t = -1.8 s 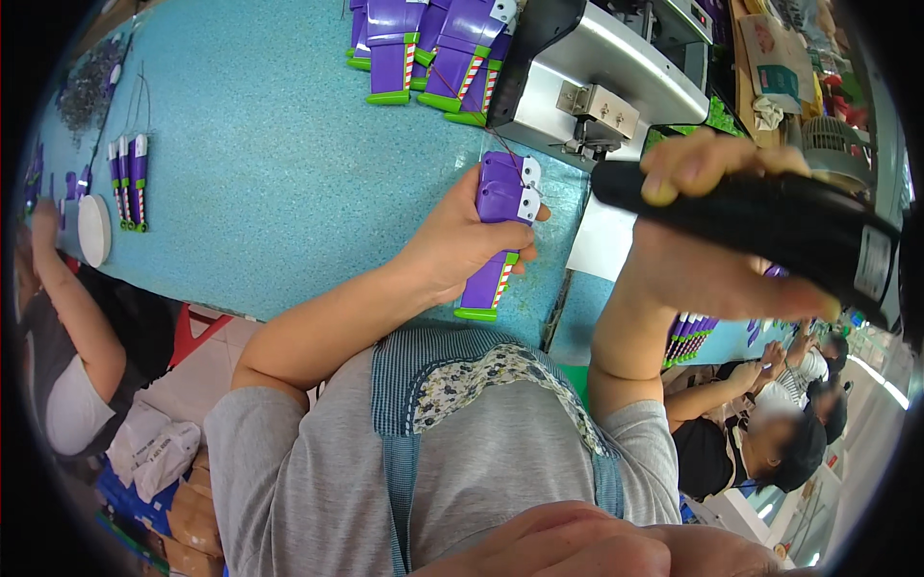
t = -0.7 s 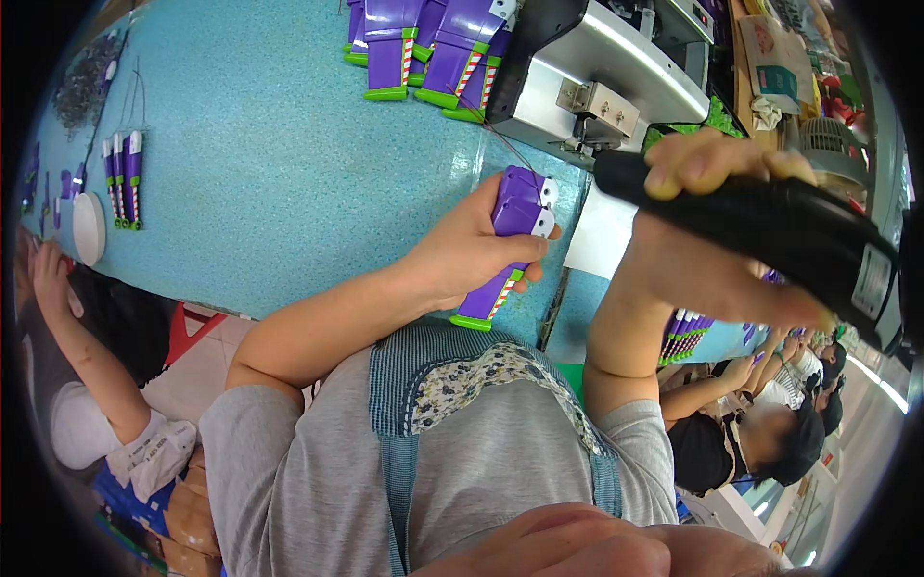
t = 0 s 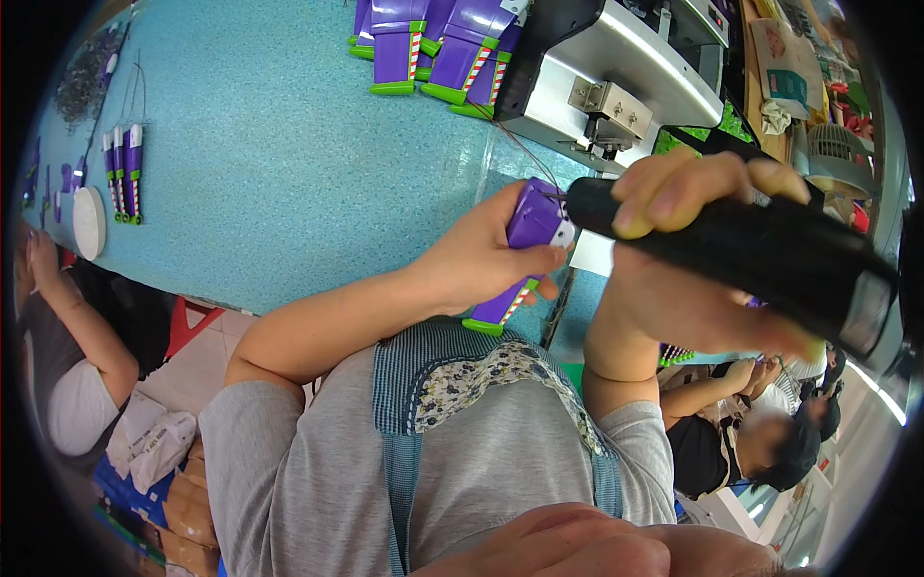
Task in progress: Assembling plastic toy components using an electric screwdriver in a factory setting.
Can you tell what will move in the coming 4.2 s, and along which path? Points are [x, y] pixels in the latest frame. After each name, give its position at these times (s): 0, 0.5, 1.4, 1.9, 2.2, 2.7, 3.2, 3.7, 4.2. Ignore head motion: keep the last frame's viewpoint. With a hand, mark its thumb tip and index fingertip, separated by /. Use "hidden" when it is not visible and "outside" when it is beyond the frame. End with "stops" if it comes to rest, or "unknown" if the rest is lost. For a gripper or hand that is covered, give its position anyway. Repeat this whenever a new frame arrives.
black electric screwdriver: [739, 252] [750, 296] [773, 314] [726, 280] [715, 267] [700, 262] [683, 260] [645, 232] [800, 215]
pair of purple toy wings: [523, 254] [521, 247] [472, 224] outside [437, 5] stops
pair of purple toy wings: [129, 175] [129, 175] [129, 175] [129, 175] [129, 175] [130, 201] [286, 211] [492, 270] [489, 235]
left hand: [565, 259]/[556, 217] [566, 239]/[551, 219] [462, 162]/[516, 186] outside [184, 79]/[160, 71] [188, 135]/[160, 134] [343, 203]/[334, 137] [506, 309]/[544, 252] [532, 210]/[520, 189]
right hand: [804, 385]/[775, 155] [792, 431]/[803, 219] [808, 403]/[822, 261] [769, 340]/[739, 218] [771, 318]/[734, 208] [764, 315]/[714, 192] [741, 313]/[673, 188] [542, 294]/[591, 180] [827, 337]/[839, 152]

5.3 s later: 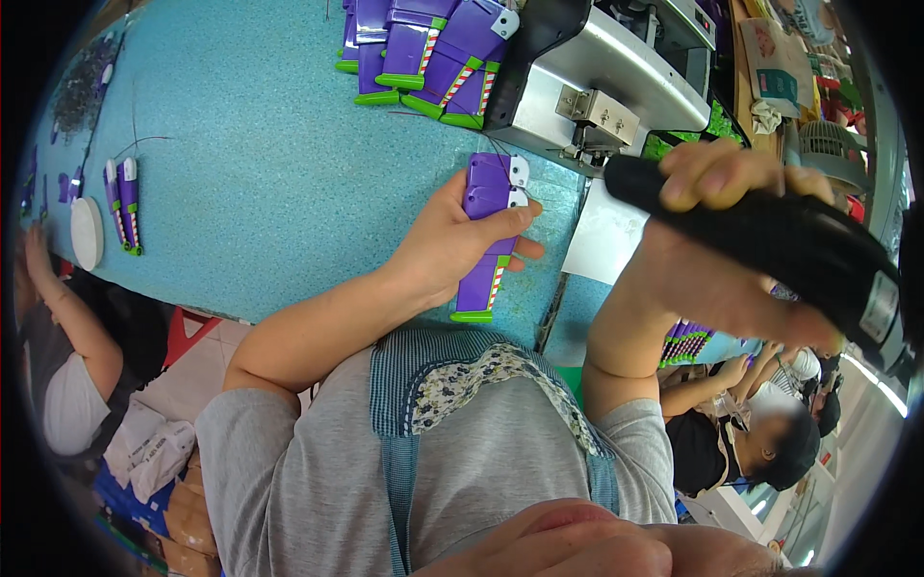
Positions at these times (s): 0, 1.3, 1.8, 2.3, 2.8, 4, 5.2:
black electric screwdriver: [765, 238] [762, 200] [703, 273] [762, 226] [703, 302] [690, 270] [666, 248]
pair of purple toy wings: [489, 235] [507, 251] [510, 266] [513, 253] [512, 259] [512, 277] [308, 19]
left hand: [534, 216]/[519, 193] [541, 253]/[532, 207] [551, 275]/[541, 228] [554, 251]/[543, 218] [554, 253]/[545, 224] [492, 236]/[540, 260] outside
right hand: [819, 373]/[818, 175] [827, 323]/[808, 130] [750, 406]/[732, 200] [831, 355]/[822, 157] [749, 432]/[738, 222] [600, 294]/[654, 207] [618, 272]/[640, 180]

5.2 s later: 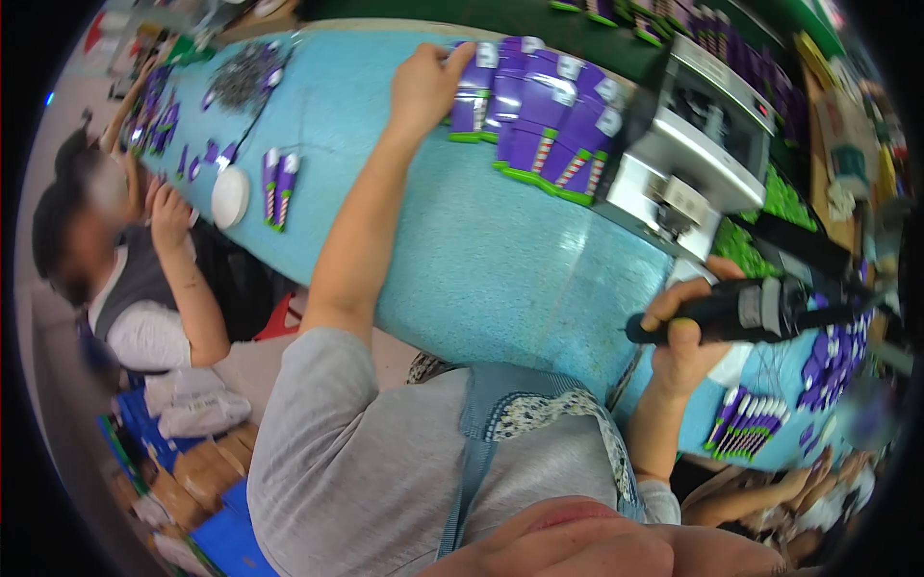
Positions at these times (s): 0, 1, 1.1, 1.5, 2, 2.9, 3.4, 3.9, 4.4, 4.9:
black electric screwdriver: [722, 313] [766, 304] [799, 304] [795, 287] [744, 335] [755, 333] [739, 325] [771, 294] [738, 305] [774, 286]
pair of purple toy wings: [279, 188] [315, 203] [386, 207] [585, 293] [590, 299] [592, 287] [592, 287] [597, 301] [598, 311] [599, 303]
left hand: [469, 49]/[442, 62] [339, 185]/[327, 172] [415, 196]/[402, 177] [619, 292]/[614, 263] [626, 308]/[625, 269] [624, 296]/[621, 259] [621, 294]/[618, 255] [631, 316]/[634, 281] [636, 329]/[637, 294] [640, 308]/[631, 290]
right hand: [675, 322]/[711, 257] [772, 344]/[772, 230] [830, 409]/[808, 221] [831, 400]/[802, 218] [770, 450]/[760, 268] [795, 460]/[781, 267] [770, 445]/[749, 263] [825, 413]/[790, 225] [781, 421]/[749, 231] [828, 408]/[791, 216]

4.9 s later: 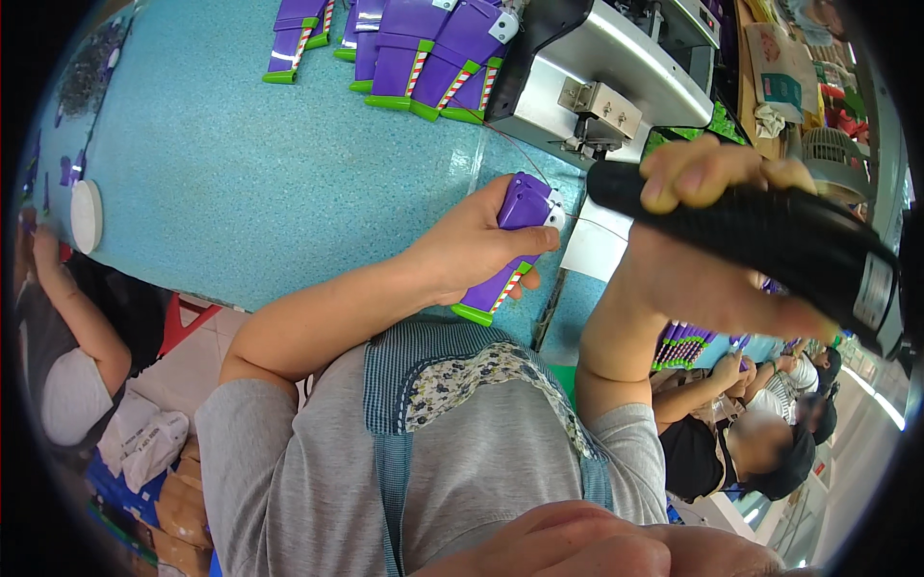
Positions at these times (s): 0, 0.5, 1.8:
black electric screwdriver: [758, 234] [707, 270] [629, 204]
pair of purple toy wings: [514, 247] [511, 253] [487, 277]
left hand: [559, 239]/[543, 216] [556, 246]/[546, 218] [461, 229]/[531, 264]
right hand: [813, 367]/[795, 160] [750, 409]/[728, 185] [511, 272]/[579, 157]

